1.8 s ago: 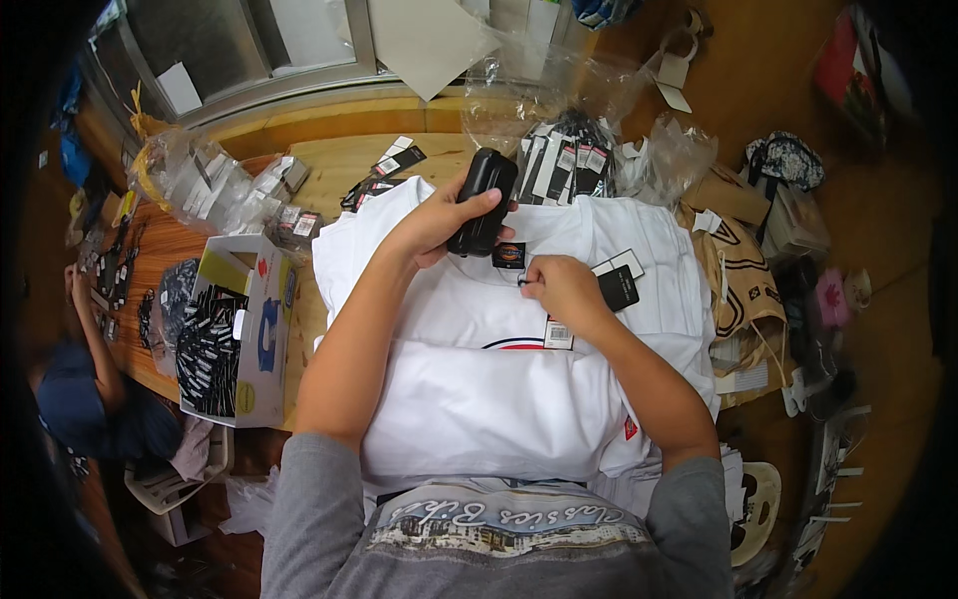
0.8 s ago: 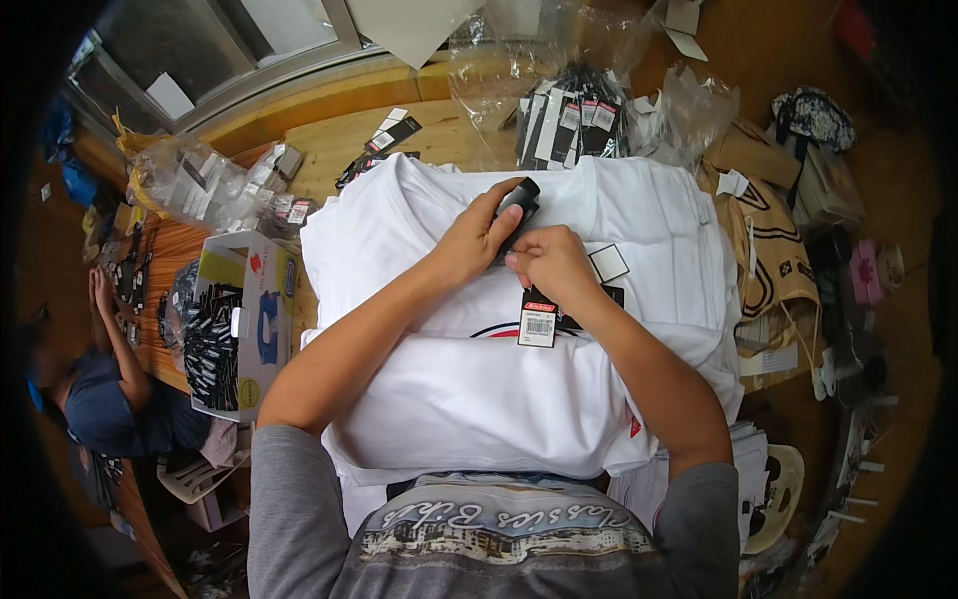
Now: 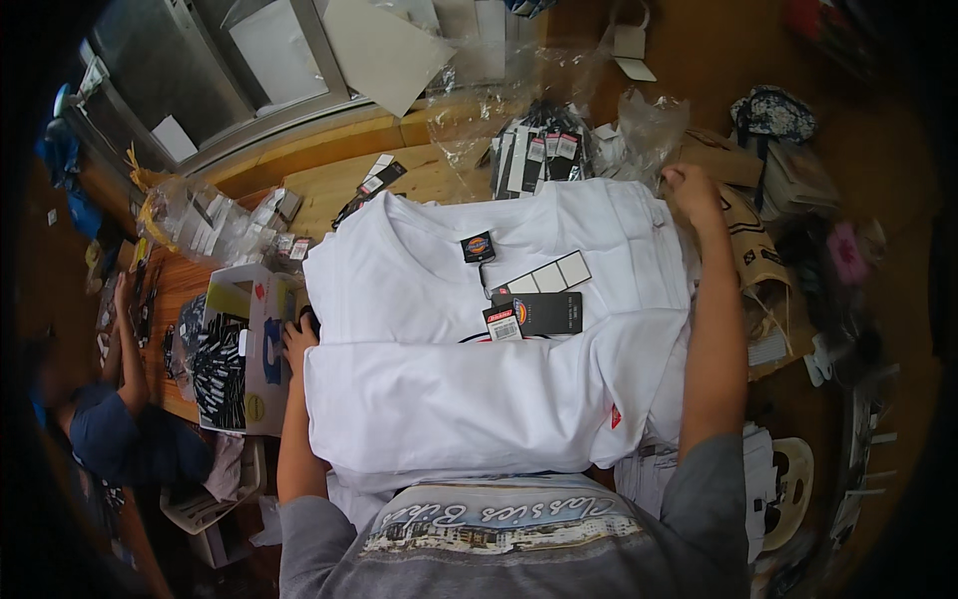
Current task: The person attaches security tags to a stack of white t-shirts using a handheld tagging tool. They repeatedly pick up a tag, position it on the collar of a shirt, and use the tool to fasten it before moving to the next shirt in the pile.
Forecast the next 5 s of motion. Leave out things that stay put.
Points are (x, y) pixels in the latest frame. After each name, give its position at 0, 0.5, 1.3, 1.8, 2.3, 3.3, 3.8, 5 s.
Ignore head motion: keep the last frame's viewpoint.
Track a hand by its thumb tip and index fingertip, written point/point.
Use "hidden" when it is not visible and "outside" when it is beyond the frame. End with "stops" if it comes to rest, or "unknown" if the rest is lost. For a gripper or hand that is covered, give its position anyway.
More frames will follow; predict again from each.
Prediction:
white t-shirt: (472, 307) (468, 312) (463, 297) (469, 411) (472, 393) stops
hang tag set with string: (380, 175) (380, 175) (380, 175) (380, 175) (378, 175) (455, 166) (663, 258) (620, 245)
left hand: (317, 327)/(293, 315) (353, 241)/(350, 222) (283, 266)/(273, 257) (217, 430)/(240, 414) (340, 205)/(342, 199) (431, 115)/(430, 113) (479, 222)/(472, 227) (476, 244)/(471, 234)
right hand: (663, 170)/(668, 171) (625, 192)/(631, 178) (684, 175)/(684, 166) (757, 385)/(741, 372) (553, 430)/(519, 388) (453, 144)/(455, 95) (613, 221)/(605, 216) (510, 217)/(514, 214)

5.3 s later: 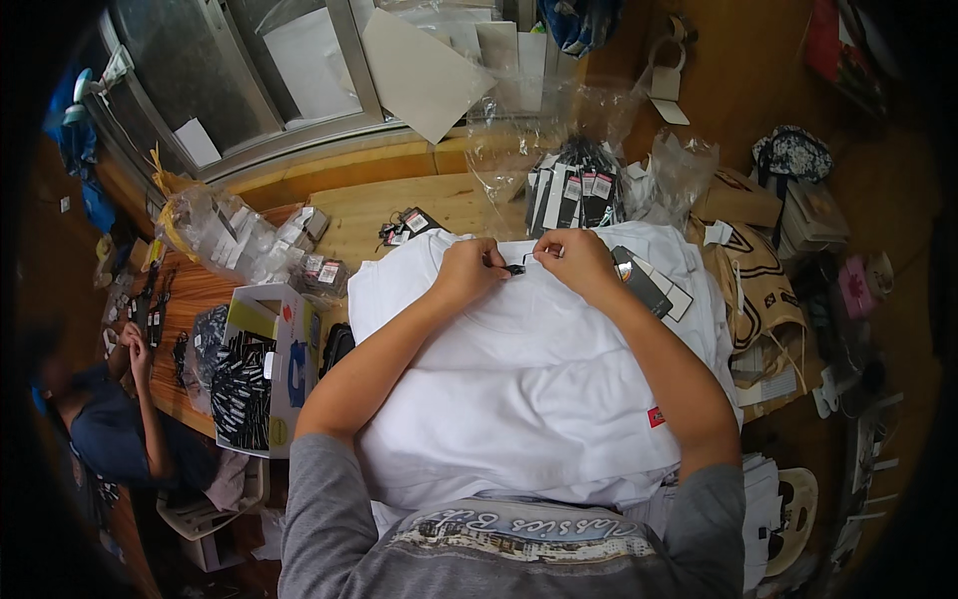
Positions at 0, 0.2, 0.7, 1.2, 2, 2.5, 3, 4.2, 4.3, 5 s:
hang tag set with string: (650, 285) (650, 284) (642, 287) (627, 299) (622, 301) (623, 301) (611, 317) (605, 309) (622, 306) (624, 312)
left hand: (500, 276)/(494, 270) (502, 273)/(491, 267) (504, 273)/(493, 268) (507, 272)/(499, 269) (489, 265)/(488, 250) (489, 266)/(488, 257) (483, 267)/(480, 261) (464, 227)/(455, 229) (482, 227)/(474, 227) (521, 289)/(520, 283)
right hand: (539, 256)/(541, 252) (537, 252)/(539, 248) (527, 270)/(530, 264) (502, 286)/(502, 289) (503, 281)/(501, 283) (537, 275)/(522, 267) (559, 275)/(556, 269) (542, 259)/(541, 242) (540, 285)/(542, 275) (544, 295)/(546, 281)

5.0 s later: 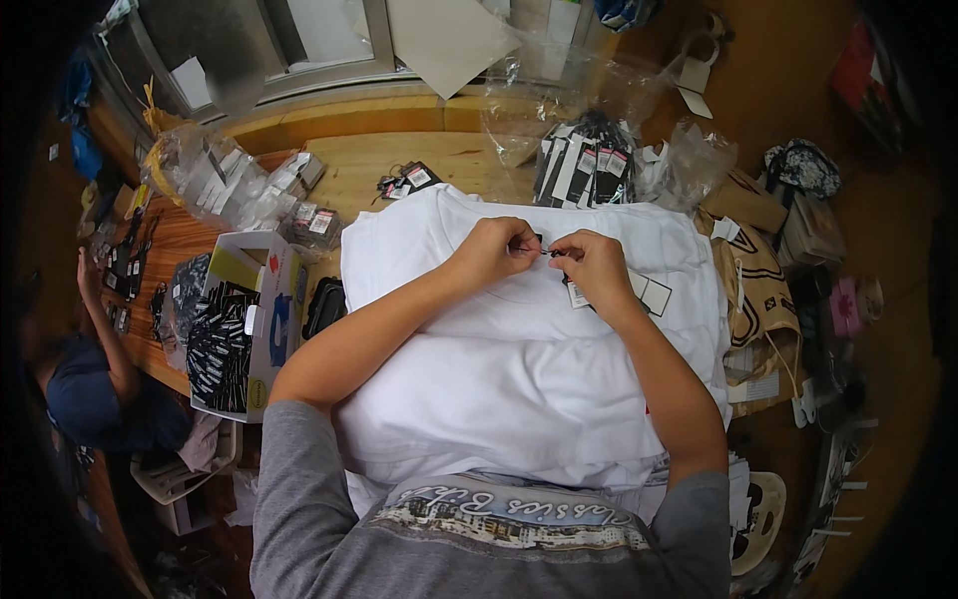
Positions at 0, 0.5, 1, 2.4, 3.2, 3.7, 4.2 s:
white t-shirt: (524, 307) (524, 307) (524, 307) (504, 302) (502, 397) (513, 399) (513, 399)
hang tag set with string: (636, 294) (631, 295) (622, 299) (595, 299) hidden hidden hidden
left hand: (530, 256)/(529, 250) (529, 258)/(525, 256) (527, 274)/(522, 264) (320, 211)/(315, 199) (263, 396)/(287, 366) (365, 185)/(361, 179) (384, 180)/(377, 175)
right hand: (552, 266)/(555, 252) (545, 265)/(547, 253) (537, 275)/(539, 265) (675, 219)/(677, 203) (759, 382)/(749, 374) (773, 532)/(707, 424) (711, 520)/(659, 443)

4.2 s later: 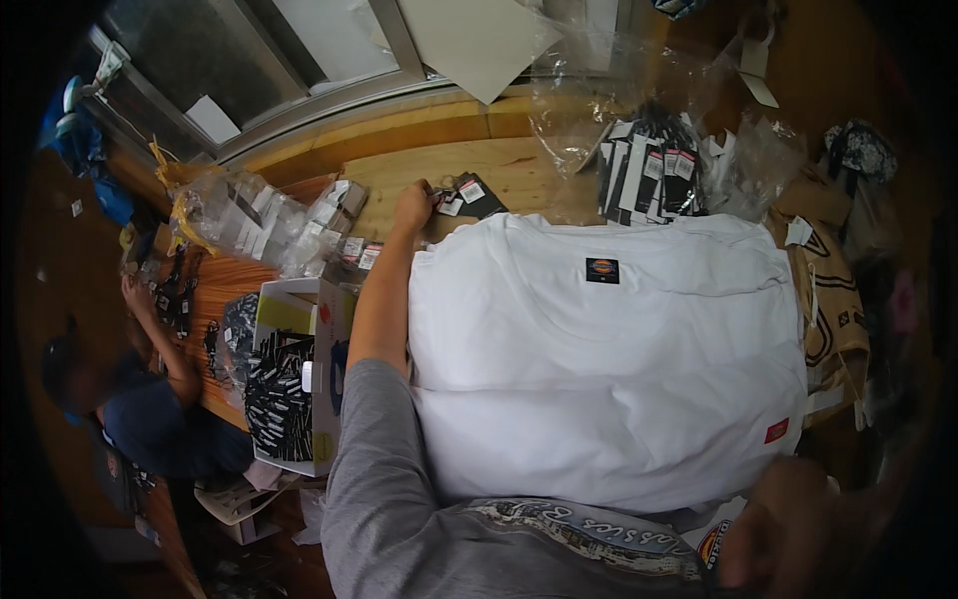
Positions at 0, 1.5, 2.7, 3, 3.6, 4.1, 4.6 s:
hang tag set with string: (473, 196) (601, 328) (676, 368) (676, 368) (670, 379) stops
left hand: (437, 196)/(428, 192) (668, 209)/(661, 212) (582, 257)/(576, 251) (585, 258)/(580, 252) (589, 261)/(585, 257) (564, 255)/(566, 246) (586, 261)/(580, 245)
right hand: outside (783, 188)/(769, 181) (623, 232)/(625, 229) (615, 238)/(615, 237) (595, 279)/(590, 270) (586, 280)/(581, 281) (603, 269)/(593, 270)

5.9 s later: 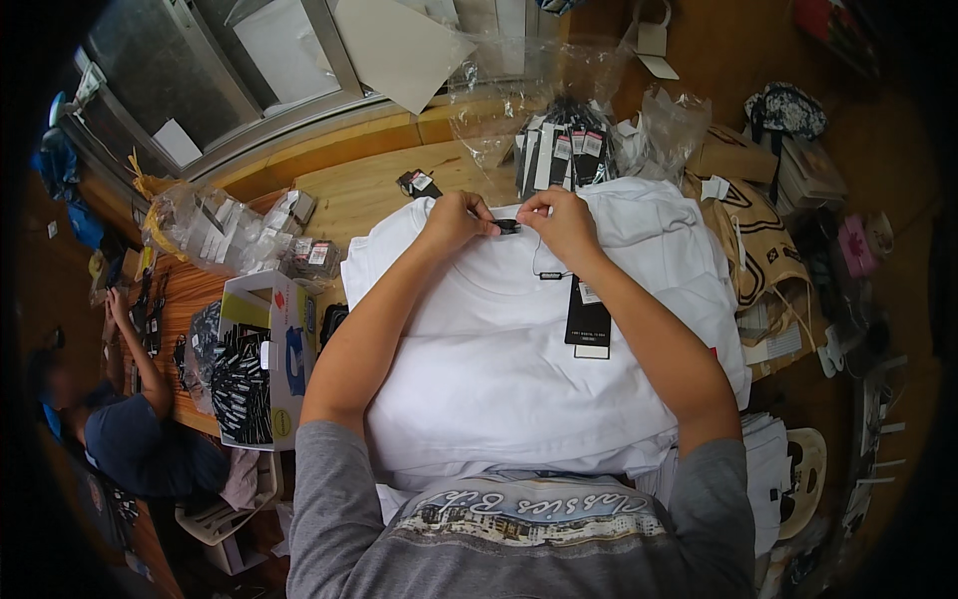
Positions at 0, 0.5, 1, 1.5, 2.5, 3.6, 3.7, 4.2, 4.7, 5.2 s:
hang tag set with string: (588, 316) (589, 316) (587, 318) (586, 309) (578, 306) (577, 307) (578, 308) (578, 311) (569, 308) (558, 310)
left hand: (494, 233)/(487, 225) (495, 226)/(490, 222) (497, 224)/(495, 221) (469, 209)/(475, 192) (511, 220)/(511, 210) (511, 251)/(513, 246) (513, 254)/(514, 248) (512, 255)/(510, 250) (516, 241)/(509, 229) (526, 170)/(535, 179)
right hand: (522, 219)/(528, 216) (507, 244)/(509, 236) (497, 240)/(503, 249) (531, 220)/(524, 228) (534, 261)/(530, 250) (535, 263)/(540, 250) (535, 262)/(539, 249) (534, 265)/(537, 253) (526, 261)/(529, 255) (515, 259)/(520, 251)

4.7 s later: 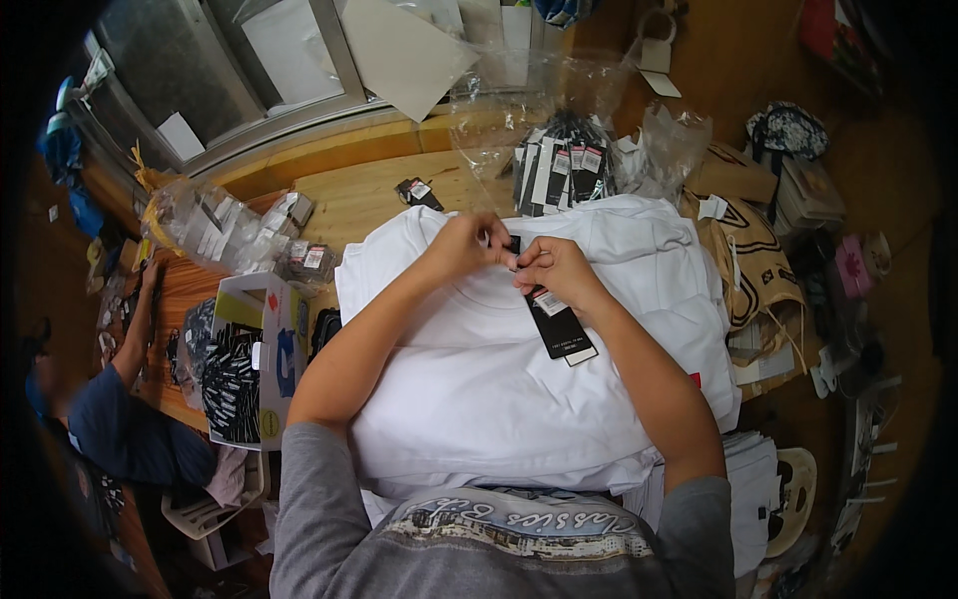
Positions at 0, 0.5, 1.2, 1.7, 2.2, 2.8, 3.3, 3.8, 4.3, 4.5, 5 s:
white t-shirt: (497, 316) (497, 316) (502, 311) (501, 310) (495, 304) (516, 381) stops
hang tag set with string: (560, 323) (548, 325) (549, 320) (549, 320) (557, 326) (590, 430) stops
hang tag set with string: (418, 195) (418, 195) (418, 195) (418, 195) (418, 195) (418, 195) (423, 202) (429, 208) (429, 214) (422, 210) (537, 184)
left hand: (509, 255)/(503, 242) (521, 185)/(531, 193) (355, 255)/(355, 242) (348, 253)/(344, 244) (287, 256)/(275, 252) (392, 247)/(394, 232) (397, 184)/(402, 179) (408, 199)/(411, 195) (410, 208)/(405, 204) (409, 179)/(406, 182) (539, 96)/(536, 107)
right hand: (518, 275)/(522, 269) (507, 273)/(512, 265) (666, 226)/(675, 218) (672, 223)/(675, 210) (722, 222)/(728, 211) (669, 358)/(675, 301) (593, 372)/(596, 338) (593, 370)/(599, 339) (593, 367)/(597, 337) (594, 366)/(599, 338) (537, 127)/(537, 113)

